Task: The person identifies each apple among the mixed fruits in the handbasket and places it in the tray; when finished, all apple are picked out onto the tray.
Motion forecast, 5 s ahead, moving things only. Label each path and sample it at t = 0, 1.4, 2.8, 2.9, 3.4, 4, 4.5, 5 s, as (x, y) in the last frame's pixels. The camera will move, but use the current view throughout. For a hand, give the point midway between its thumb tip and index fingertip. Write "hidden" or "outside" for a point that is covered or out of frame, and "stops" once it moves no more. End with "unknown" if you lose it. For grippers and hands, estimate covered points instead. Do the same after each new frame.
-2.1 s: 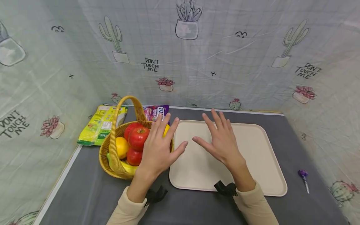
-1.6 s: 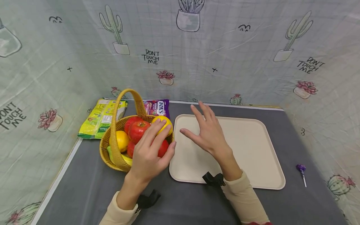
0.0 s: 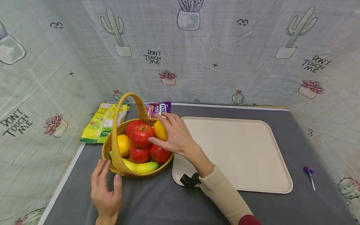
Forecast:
red apple: (142, 136) (142, 135) (149, 125) (152, 123) (169, 120) (184, 114) (186, 118) (186, 121)
right hand: (151, 128) (137, 134) (145, 124) (148, 123) (166, 119) (182, 114) (185, 118) (185, 121)

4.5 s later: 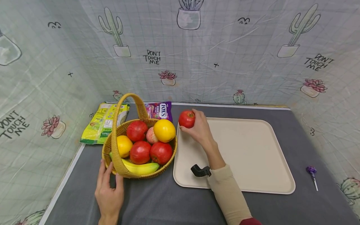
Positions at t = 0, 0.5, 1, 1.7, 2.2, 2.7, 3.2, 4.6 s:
right hand: (185, 118) (186, 122) (184, 123) (184, 119) (184, 113) (178, 115) (163, 120) (154, 129)

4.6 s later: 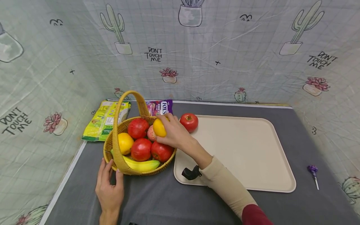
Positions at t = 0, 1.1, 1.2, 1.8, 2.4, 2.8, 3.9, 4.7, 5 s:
yellow lemon: (161, 128) (133, 132) (131, 133) (125, 135) (126, 136) stops
red apple: (162, 151) (162, 151) (162, 151) (162, 151) (162, 151) (162, 151) (162, 151) (153, 150) (153, 151)
right hand: (155, 126) (126, 134) (124, 135) (118, 136) (119, 138) (129, 140) (149, 148) (152, 151) (153, 153)

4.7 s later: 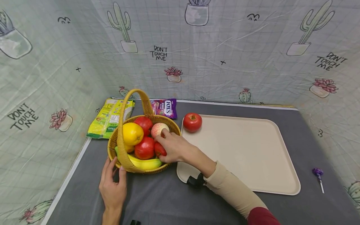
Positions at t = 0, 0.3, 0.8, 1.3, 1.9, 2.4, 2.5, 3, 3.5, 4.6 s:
red apple: (161, 149) (161, 149) (163, 149) (162, 147) (165, 142) (171, 137) (173, 136) (178, 134) (181, 133) (188, 131)
right hand: (156, 150) (157, 152) (156, 151) (156, 146) (158, 141) (165, 135) (167, 134) (172, 130) (175, 130) (180, 130)

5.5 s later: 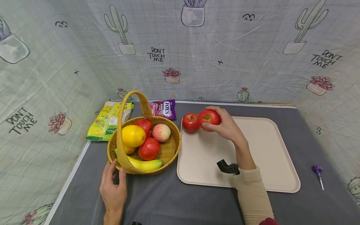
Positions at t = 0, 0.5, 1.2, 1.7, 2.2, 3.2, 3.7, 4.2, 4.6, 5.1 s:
right hand: (204, 116) (208, 117) (208, 119) (211, 117) (215, 117) (215, 110) (203, 110) (182, 117) (170, 123) (156, 133)

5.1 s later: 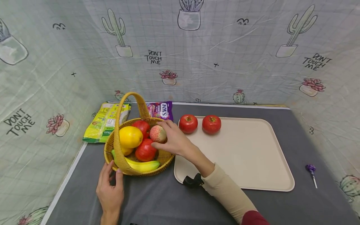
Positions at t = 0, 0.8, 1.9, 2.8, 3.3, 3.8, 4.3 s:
red apple: (146, 150) (145, 149) (146, 149) (150, 144) (157, 139) (163, 136) (173, 129)
right hand: (153, 134) (140, 147) (140, 151) (146, 143) (152, 139) (160, 135) (169, 128)

